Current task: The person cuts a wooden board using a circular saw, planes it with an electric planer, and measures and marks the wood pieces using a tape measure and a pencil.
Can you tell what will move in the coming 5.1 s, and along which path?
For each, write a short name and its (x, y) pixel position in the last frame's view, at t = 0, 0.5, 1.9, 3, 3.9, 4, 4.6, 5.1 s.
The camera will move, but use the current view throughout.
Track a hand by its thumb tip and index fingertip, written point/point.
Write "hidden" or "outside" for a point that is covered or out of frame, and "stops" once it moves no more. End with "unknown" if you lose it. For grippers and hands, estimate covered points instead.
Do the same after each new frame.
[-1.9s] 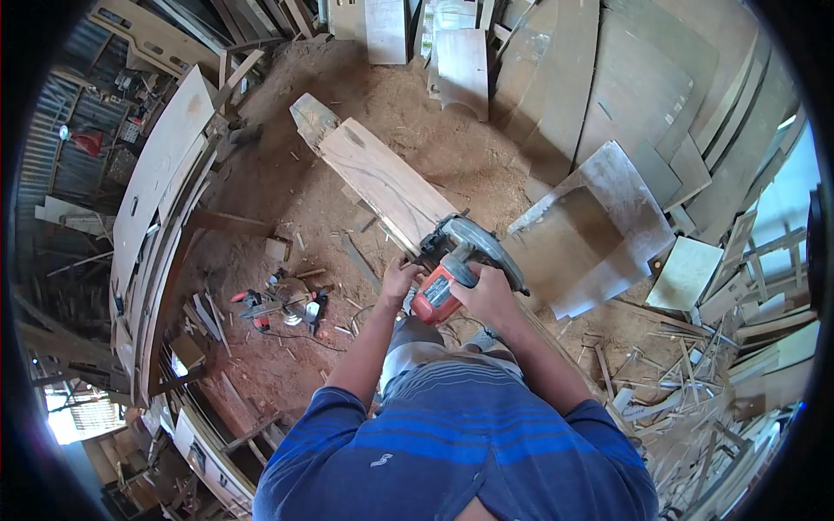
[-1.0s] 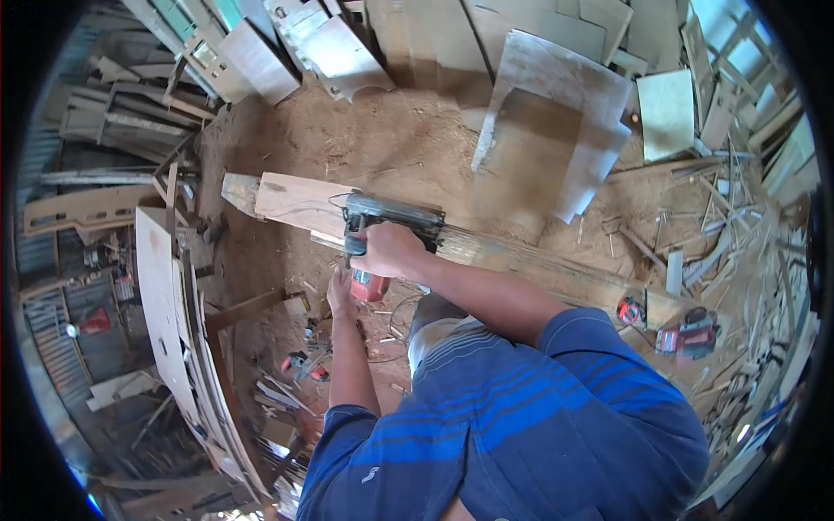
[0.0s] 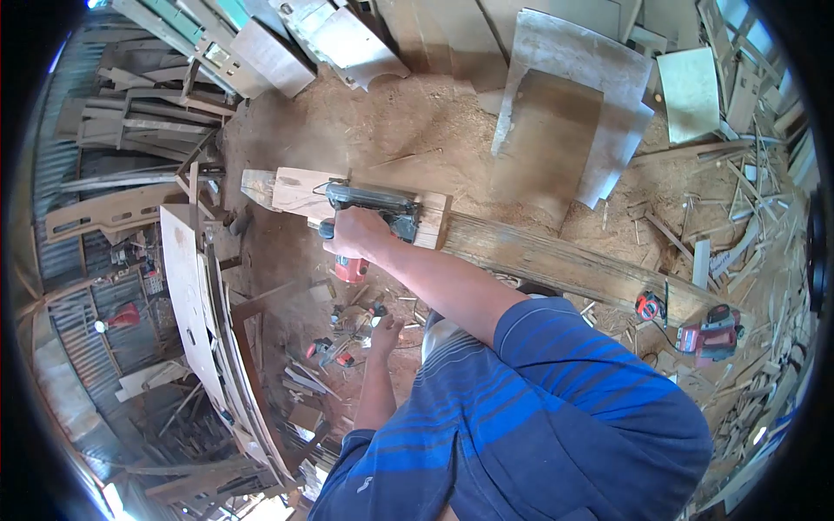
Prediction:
red and grey circular saw: (367, 221) (341, 218) (330, 224) (304, 219) (287, 215) (283, 213) (272, 211) (265, 208)
pencil-marked wooden board: (317, 197) (317, 197) (317, 197) (317, 197) (367, 213) (364, 212) (350, 215) (360, 217)
left hand: (401, 320)/(389, 315) (321, 275)/(316, 273) (364, 291)/(360, 290) (391, 301)/(385, 296) (381, 257)/(379, 239) (384, 255)/(383, 238) (368, 245)/(359, 224) (378, 234)/(373, 246)
right hand: (332, 244)/(347, 234) (322, 242)/(329, 227) (324, 250)/(334, 234) (291, 243)/(302, 233) (268, 238)/(277, 230) (264, 238)/(273, 229) (251, 234)/(262, 228) (244, 231)/(250, 225)

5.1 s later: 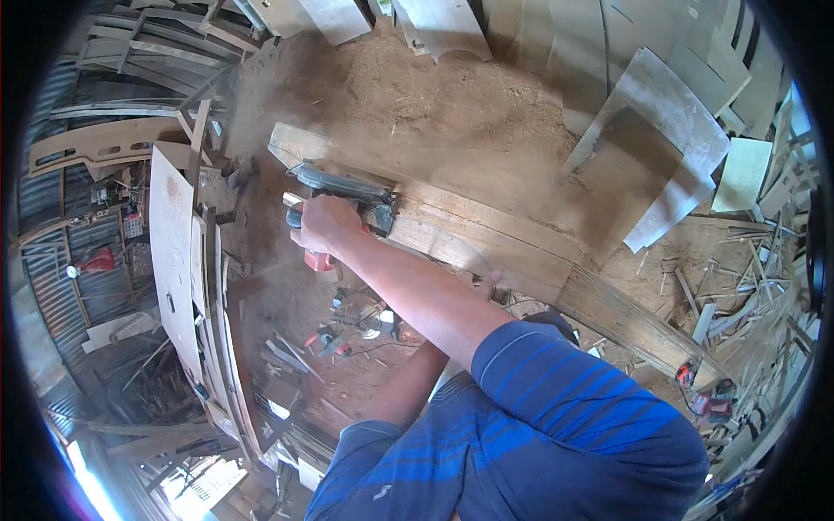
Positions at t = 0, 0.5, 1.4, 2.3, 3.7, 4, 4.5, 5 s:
red and grey circular saw: (336, 203) (326, 196) (298, 182) (540, 245) (641, 366) (603, 329) (586, 324) (568, 318)
pencil-marked wooden board: (443, 228) (434, 223) (409, 209) (432, 218) stops
left hand: (496, 275)/(471, 278) (498, 280)/(472, 280) (502, 300)/(489, 286) (501, 327)/(493, 323) (512, 337)/(492, 321) (532, 338)/(513, 318) (517, 332)/(498, 308) (499, 325)/(481, 300)
right hand: (300, 235)/(306, 222) (290, 228)/(293, 213) (266, 211)/(267, 197) (536, 314)/(547, 267) (639, 404)/(643, 368) (622, 388)/(621, 357) (598, 384)/(602, 355) (577, 377)/(581, 346)

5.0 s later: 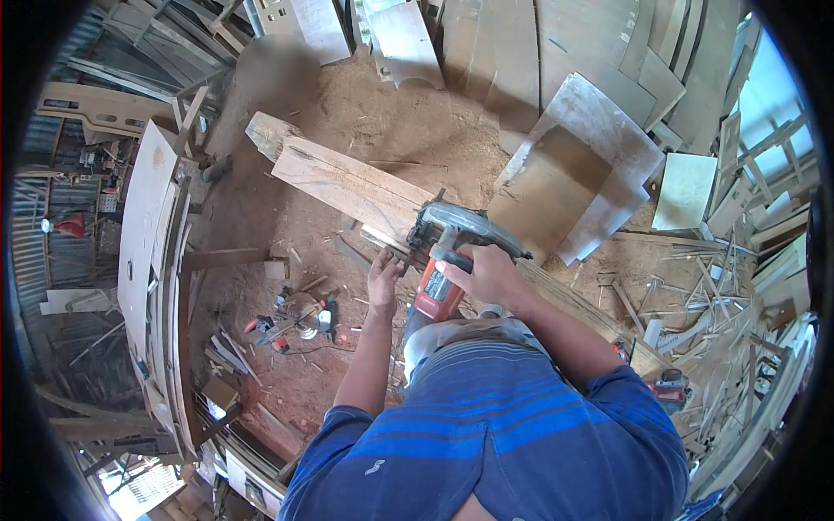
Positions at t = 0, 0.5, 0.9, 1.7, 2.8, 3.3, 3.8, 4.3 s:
red and grey circular saw: (452, 249) (431, 234) (380, 207) (329, 175) (276, 150) (270, 146) (265, 143) (265, 150)
left hand: (396, 264)/(386, 249) (368, 276)/(362, 270) (383, 323)/(372, 318) (374, 325)/(368, 322) (342, 316)/(338, 315) (336, 304)/(330, 305) (327, 300)/(322, 298) (343, 312)/(339, 307)
right hand: (443, 268)/(457, 260) (411, 254)/(423, 240) (349, 219)/(366, 217) (289, 184)/(314, 194) (238, 162)/(251, 157) (237, 161)/(244, 152) (231, 161)/(239, 154) (259, 183)/(268, 165)

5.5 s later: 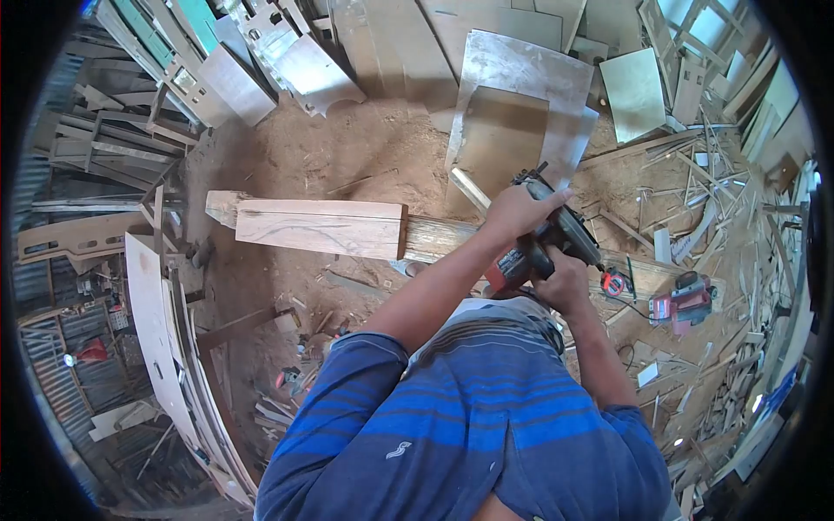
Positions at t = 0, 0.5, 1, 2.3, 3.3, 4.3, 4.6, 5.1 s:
red and grey circular saw: (543, 238) (547, 232) (516, 262) (520, 264) (528, 267) (525, 268) (526, 265) (523, 262)
left hand: (566, 197)/(537, 213) (534, 238)/(531, 216) (488, 285)/(489, 258) (484, 283)/(485, 266) (485, 284)/(468, 262) (578, 295)/(588, 275) (573, 303)/(577, 291) (574, 305)/(580, 291)
right hand: (531, 275)/(538, 248) (512, 290)/(513, 250) (486, 306)/(492, 274) (562, 316)/(567, 312) (561, 312)/(565, 316) (554, 301)/(584, 275) (546, 312)/(571, 288) (567, 297)/(557, 306)

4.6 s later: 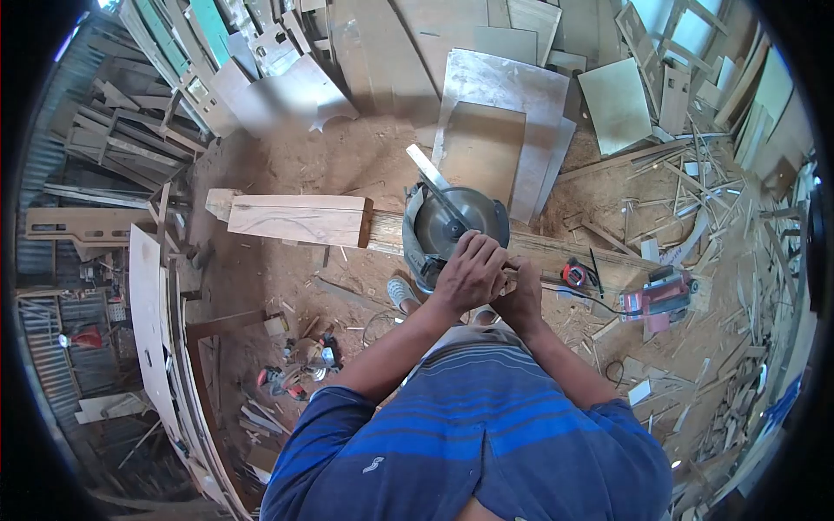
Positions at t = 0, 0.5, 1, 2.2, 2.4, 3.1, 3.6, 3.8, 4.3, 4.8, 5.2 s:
red and grey circular saw: (453, 234) (452, 232) (445, 232) (462, 227) (467, 214) (416, 212) (434, 248) (442, 251) (421, 237) (400, 225) (396, 222)
pencil-marked wooden board: (297, 219) (297, 219) (297, 219) (284, 217) (285, 217) (318, 215) (336, 218) (336, 218) (330, 209) (322, 206) (319, 204)
left hand: (501, 271)/(502, 257) (499, 270)/(502, 254) (495, 275)/(495, 257) (286, 242)/(294, 191) (284, 243)/(296, 191) (318, 249)/(307, 192) (324, 236)/(317, 239) (326, 232)/(320, 231) (332, 228)/(327, 237) (332, 221)/(314, 230) (332, 223)/(297, 219)
right hand: (483, 287)/(505, 260) (506, 274)/(497, 285) (499, 282)/(504, 284) (436, 278)/(432, 239) (447, 254)/(451, 228) (423, 259)/(428, 242) (465, 289)/(455, 266) (473, 287)/(462, 265) (450, 266)/(442, 251) (422, 247)/(424, 236) (414, 247)/(419, 240)

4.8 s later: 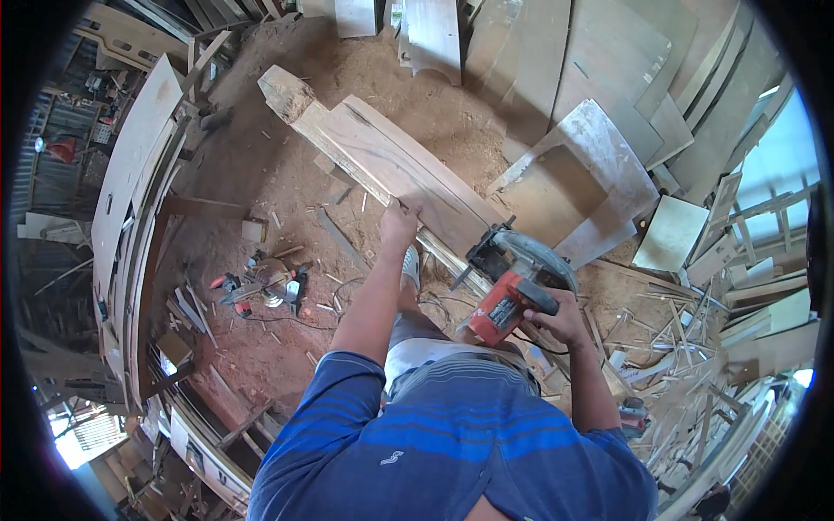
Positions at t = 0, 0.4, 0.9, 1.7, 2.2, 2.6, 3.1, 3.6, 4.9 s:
red and grey circular saw: (513, 279) (513, 275) (511, 273) (494, 260) (484, 250) (469, 233) (455, 217) (444, 200) (407, 164)
pencil-marked wooden board: (412, 177) (418, 174) (418, 174) (417, 173) (416, 171) (412, 165) (413, 159) (415, 158) (425, 172)
left hand: (421, 206)/(390, 197) (421, 209)/(382, 177) (421, 212)/(383, 174) (422, 210)/(382, 174) (413, 207)/(384, 174) (406, 200)/(384, 174) (397, 195)/(385, 174) (388, 187)/(384, 173) (449, 256)/(442, 235)
right hand: (526, 317)/(527, 302) (521, 314)/(523, 305) (519, 313)/(520, 302) (500, 296)/(503, 288) (488, 285)/(492, 274) (469, 266)/(471, 251) (449, 243)/(451, 230) (431, 224)/(436, 212) (388, 179)/(397, 177)

